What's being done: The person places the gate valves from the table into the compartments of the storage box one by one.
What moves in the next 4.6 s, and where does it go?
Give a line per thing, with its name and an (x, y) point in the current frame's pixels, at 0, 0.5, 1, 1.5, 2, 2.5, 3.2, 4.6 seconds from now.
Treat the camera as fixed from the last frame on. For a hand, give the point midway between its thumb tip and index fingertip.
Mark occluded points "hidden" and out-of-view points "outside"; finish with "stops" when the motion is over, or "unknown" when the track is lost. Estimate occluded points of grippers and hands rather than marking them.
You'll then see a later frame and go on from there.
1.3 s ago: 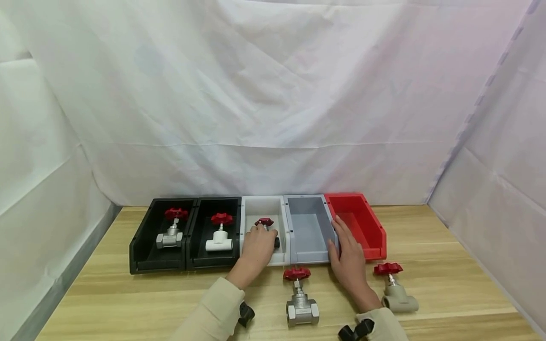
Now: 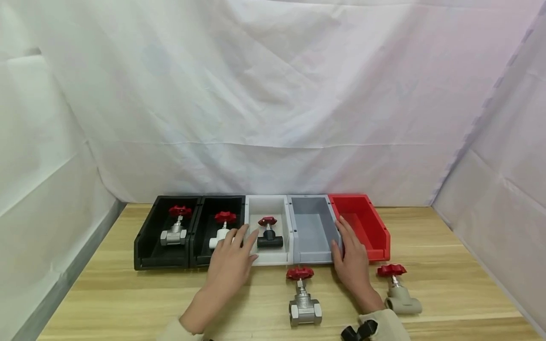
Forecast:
right hand: (334, 234) (334, 234) (333, 236) (329, 248) (315, 279) (295, 308) (291, 319) (289, 320)

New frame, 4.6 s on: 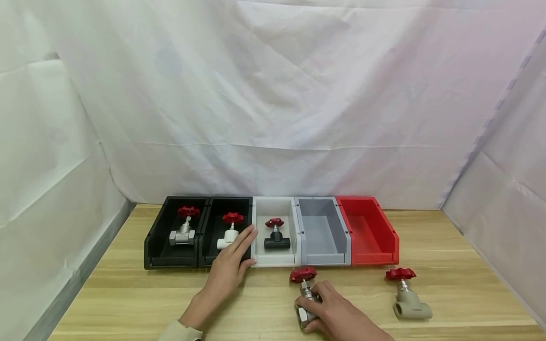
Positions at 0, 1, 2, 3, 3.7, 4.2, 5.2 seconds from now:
silver gate valve with red handwheel: (308, 297) (308, 293) (318, 267) (328, 237) (326, 231) (324, 225) (316, 228)
right hand: (297, 322) (297, 318) (309, 288) (320, 255) (319, 246) (316, 240) (308, 242)

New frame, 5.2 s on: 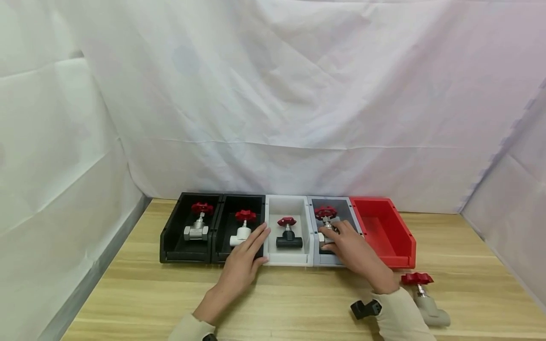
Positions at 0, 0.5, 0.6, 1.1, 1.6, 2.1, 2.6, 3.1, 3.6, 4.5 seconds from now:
right hand: (321, 242) (320, 241) (320, 241) (320, 243) (320, 245) (321, 245) (322, 245) (323, 247) (331, 252) (399, 288)

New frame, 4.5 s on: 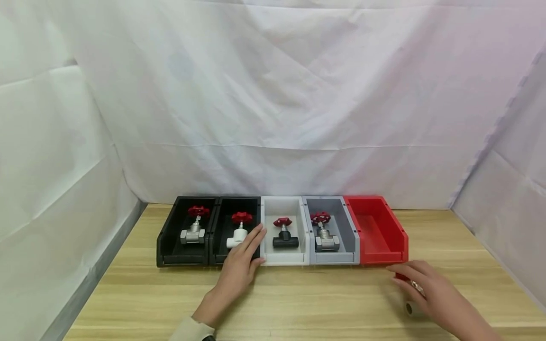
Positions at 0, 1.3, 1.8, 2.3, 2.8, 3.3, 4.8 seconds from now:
beige gate valve with red handwheel: (416, 295) (418, 294) (417, 295) (417, 295) (417, 293) (414, 282) (400, 240)
right hand: (393, 282) (414, 313) (411, 313) (409, 315) (409, 314) (407, 304) (397, 258)

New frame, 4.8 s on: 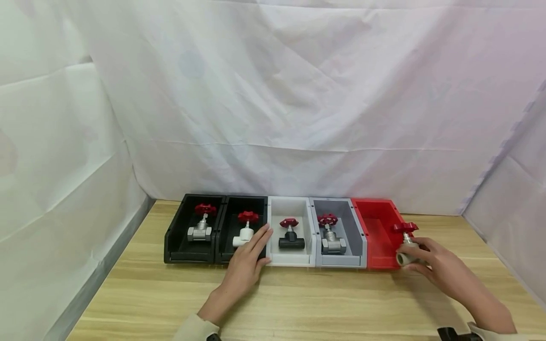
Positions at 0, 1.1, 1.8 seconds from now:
beige gate valve with red handwheel: (409, 245) (383, 231) (377, 234)
right hand: (405, 264) (379, 247) (372, 248)

